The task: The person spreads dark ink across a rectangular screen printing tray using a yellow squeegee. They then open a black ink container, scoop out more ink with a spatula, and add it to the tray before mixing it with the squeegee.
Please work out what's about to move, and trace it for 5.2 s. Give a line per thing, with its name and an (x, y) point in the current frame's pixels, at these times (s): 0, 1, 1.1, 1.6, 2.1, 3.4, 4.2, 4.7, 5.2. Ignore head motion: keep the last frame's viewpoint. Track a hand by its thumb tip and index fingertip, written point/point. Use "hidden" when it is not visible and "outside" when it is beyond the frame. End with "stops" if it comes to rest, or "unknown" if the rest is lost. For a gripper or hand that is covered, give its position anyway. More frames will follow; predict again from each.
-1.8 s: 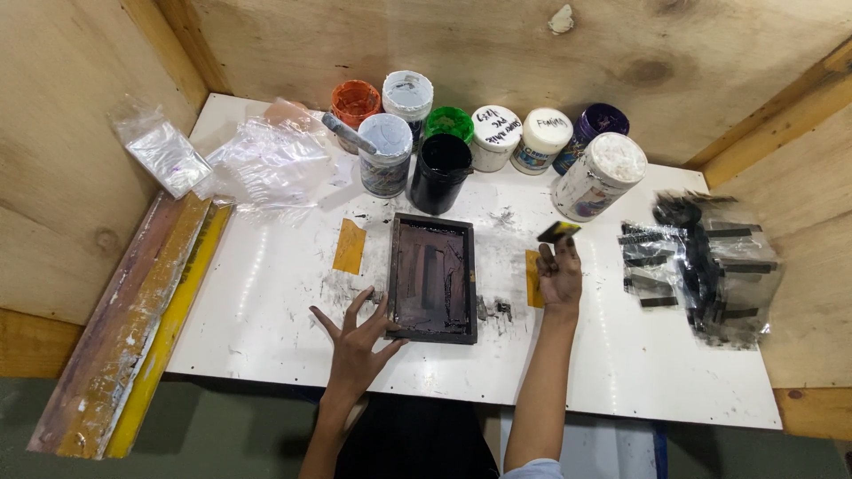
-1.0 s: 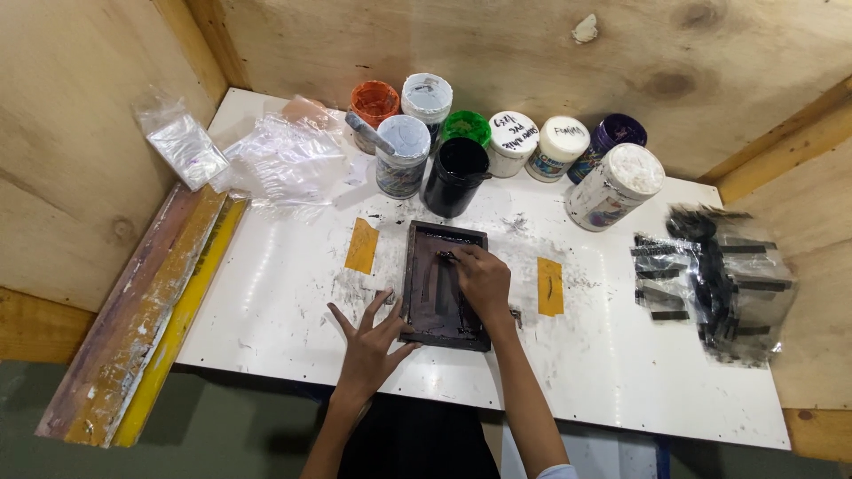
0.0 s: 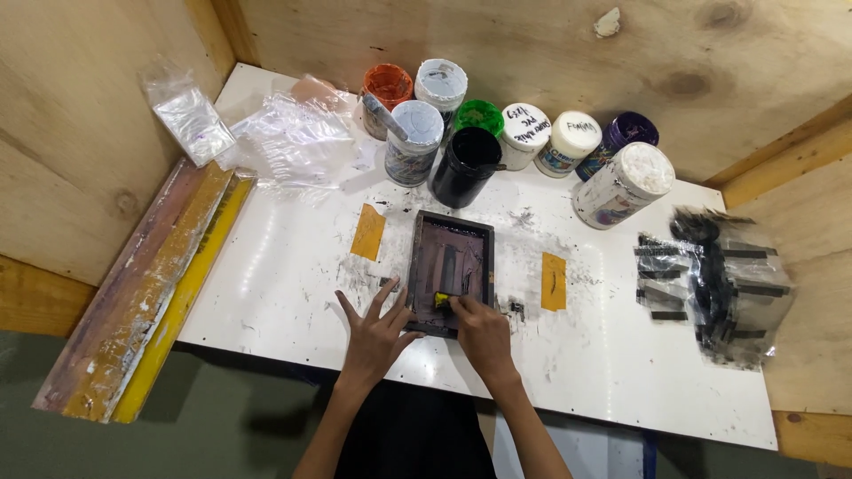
small yellow squeegee: (445, 302) (448, 295) (450, 293) (453, 258) (460, 235) (445, 246) (438, 300) (441, 255) (434, 312)
right hand: (464, 312)/(448, 303) (458, 300)/(460, 288) (459, 296)/(462, 286) (461, 262)/(465, 253) (464, 235)/(469, 230) (463, 248)/(457, 244) (458, 302)/(446, 298) (459, 261)/(447, 255) (454, 315)/(440, 310)

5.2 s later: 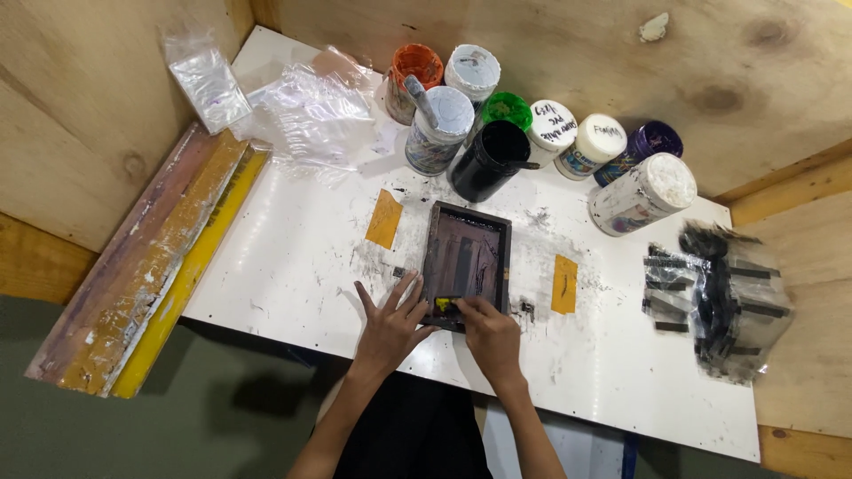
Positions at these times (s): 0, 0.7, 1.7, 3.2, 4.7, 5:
dark screen printing frame: (467, 266) (468, 266) (388, 247) (298, 259) stops
small yellow squeegee: (446, 306) (457, 271) (577, 291) (336, 249) stops
clear plastic sheet with black stripes: hidden hidden (467, 274) (464, 266) (474, 272) (519, 253)
left hand: (437, 323)/(428, 307) (437, 322)/(428, 305) (344, 314)/(332, 307) (275, 322)/(257, 319) (265, 316)/(241, 284) (290, 322)/(245, 296)
right hand: (466, 310)/(453, 304) (476, 281)/(466, 272) (579, 304)/(575, 305) (490, 267)/(501, 252) (508, 264)/(510, 255) (552, 265)/(553, 258)

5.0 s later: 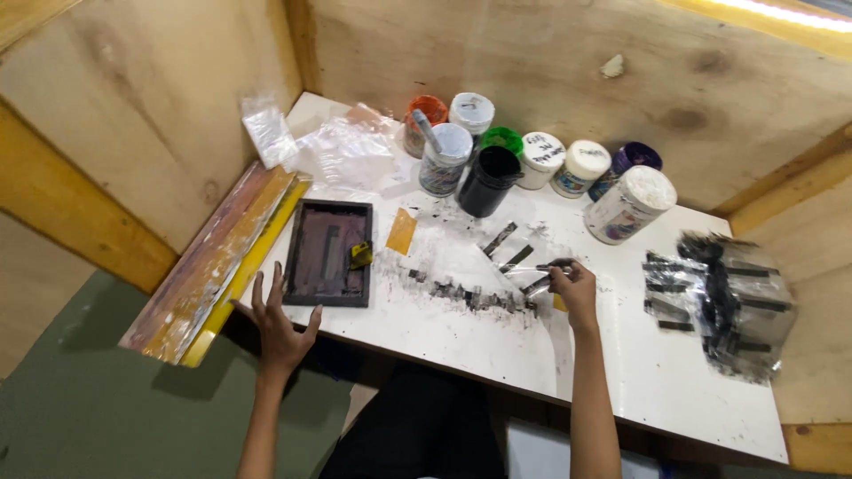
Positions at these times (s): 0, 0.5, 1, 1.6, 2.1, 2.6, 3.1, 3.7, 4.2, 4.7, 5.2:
clear plastic sheet with black stripes: (519, 258) (649, 272) (682, 289) stops
blank clear plastic sheet: hidden hidden hidden hidden hidden hidden (354, 158) (498, 254) stops
left hand: (321, 305)/(288, 277) (388, 281)/(382, 266) (387, 285)/(378, 264) (384, 281)/(375, 262) (344, 192)/(341, 159) (334, 184)/(345, 154) (347, 169)/(336, 141) (471, 249)/(466, 218) (473, 247)/(462, 220) (480, 258)/(480, 236) (471, 251)/(471, 235)
right hand: (551, 268)/(552, 262) (669, 300)/(674, 306) (706, 314)/(725, 312) (577, 260)/(590, 245) (569, 264)/(578, 251) (565, 260)/(577, 249) (565, 261)/(577, 251) (543, 261)/(535, 248) (526, 265)/(535, 249) (525, 267)/(529, 257) (515, 272)/(521, 253)

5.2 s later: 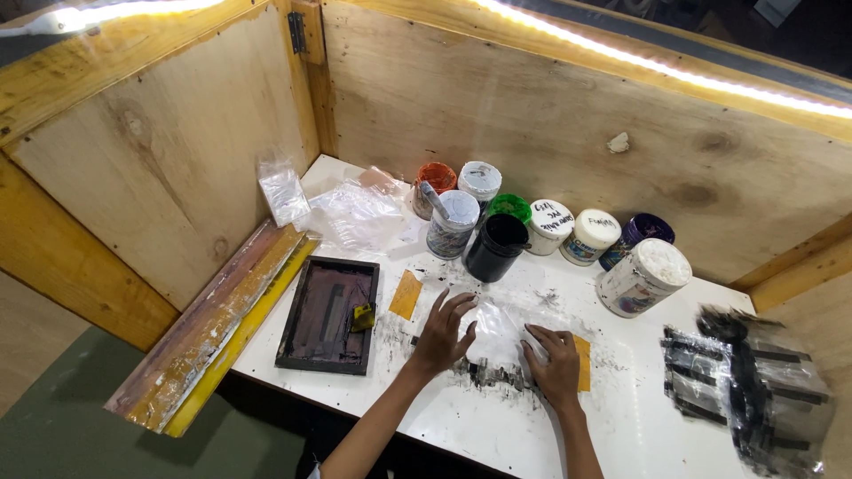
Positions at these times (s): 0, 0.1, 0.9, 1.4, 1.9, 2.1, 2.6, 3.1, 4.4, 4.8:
dark screen printing frame: (329, 315) (329, 315) (329, 315) (329, 315) (330, 315) (339, 317) (369, 317) stops
black ink container: (497, 247) (497, 247) (497, 247) (497, 247) (497, 247) (497, 247) (497, 247) (495, 249) (503, 276) (492, 284)
left hand: (476, 323)/(475, 307) (471, 321)/(472, 304) (359, 336)/(358, 271) (381, 373)/(314, 321) (370, 369)/(309, 324) (376, 372)/(313, 328) (404, 374)/(347, 330) (405, 381)/(347, 333) (510, 314)/(481, 262) (495, 307)/(470, 261)
right hand: (522, 345)/(528, 325) (521, 346)/(526, 324) (528, 344)/(534, 324) (524, 348)/(532, 324) (510, 356)/(515, 330) (514, 349)/(520, 327) (528, 336)/(537, 318) (484, 264)/(534, 240) (487, 294)/(532, 271) (481, 297)/(520, 268)

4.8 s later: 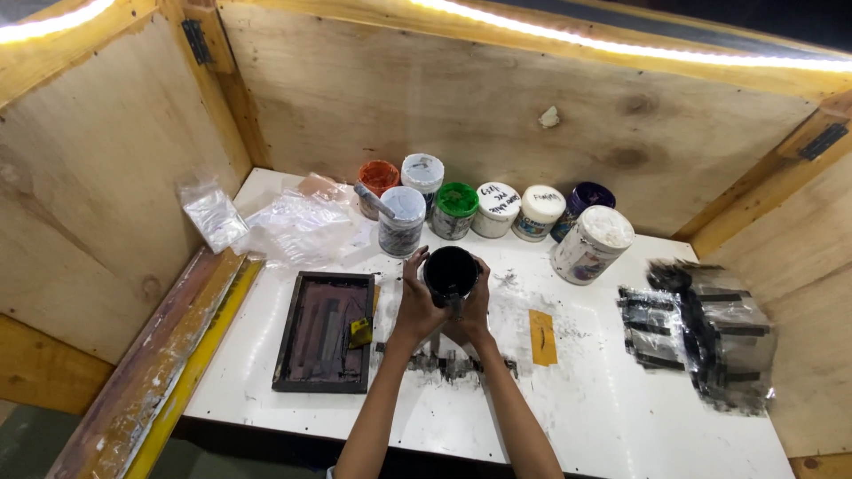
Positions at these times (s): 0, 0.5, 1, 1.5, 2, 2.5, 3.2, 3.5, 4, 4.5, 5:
left hand: (455, 298)/(422, 257) (465, 303)/(425, 266) (465, 307)/(429, 272) (458, 308)/(431, 278) stops
right hand: (442, 289)/(475, 254) (457, 336)/(482, 292) (482, 319)/(475, 309) (475, 289)/(464, 287) (472, 287)/(464, 282) (473, 287)/(467, 281) (475, 310)/(472, 306) (470, 292)/(465, 283) (470, 297)/(464, 290) stops

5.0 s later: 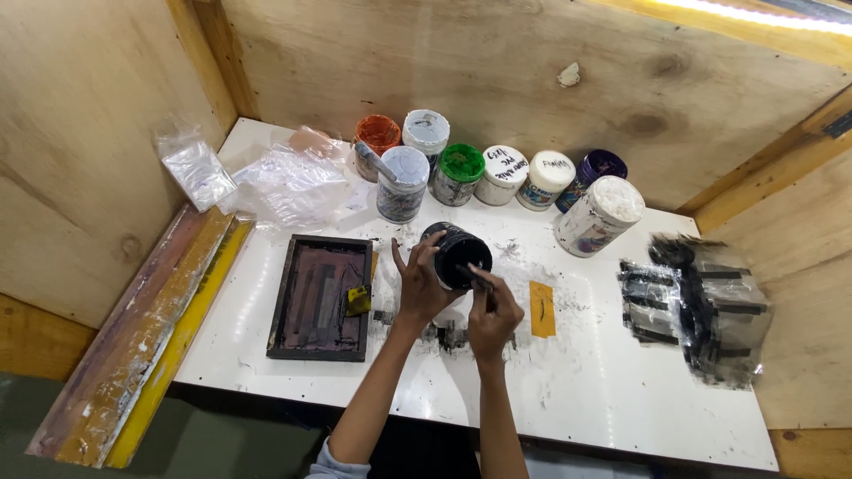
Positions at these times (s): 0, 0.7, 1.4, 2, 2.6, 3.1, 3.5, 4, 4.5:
black ink container: (458, 258) (455, 257) (454, 256) (456, 256) (450, 254) (451, 251) (456, 249) (454, 220) (459, 221)
black ink-coated spatula: (474, 275) (487, 265) (480, 283) (493, 279) (519, 263) (502, 271) (491, 268) (494, 208) (494, 208)
left hand: (471, 276)/(441, 251) (466, 275)/(437, 249) (473, 276)/(435, 247) (468, 274)/(439, 249) (470, 272)/(429, 243) (472, 271)/(426, 238) (467, 267)/(435, 239) (471, 244)/(427, 210) (487, 258)/(436, 227)
right hand: (479, 273)/(472, 266) (497, 265)/(488, 257) (483, 289)/(483, 280) (509, 283)/(508, 277) (575, 288)/(576, 294) (516, 279)/(516, 272) (490, 270)/(502, 243) (490, 269)/(526, 242) (494, 267)/(521, 244)

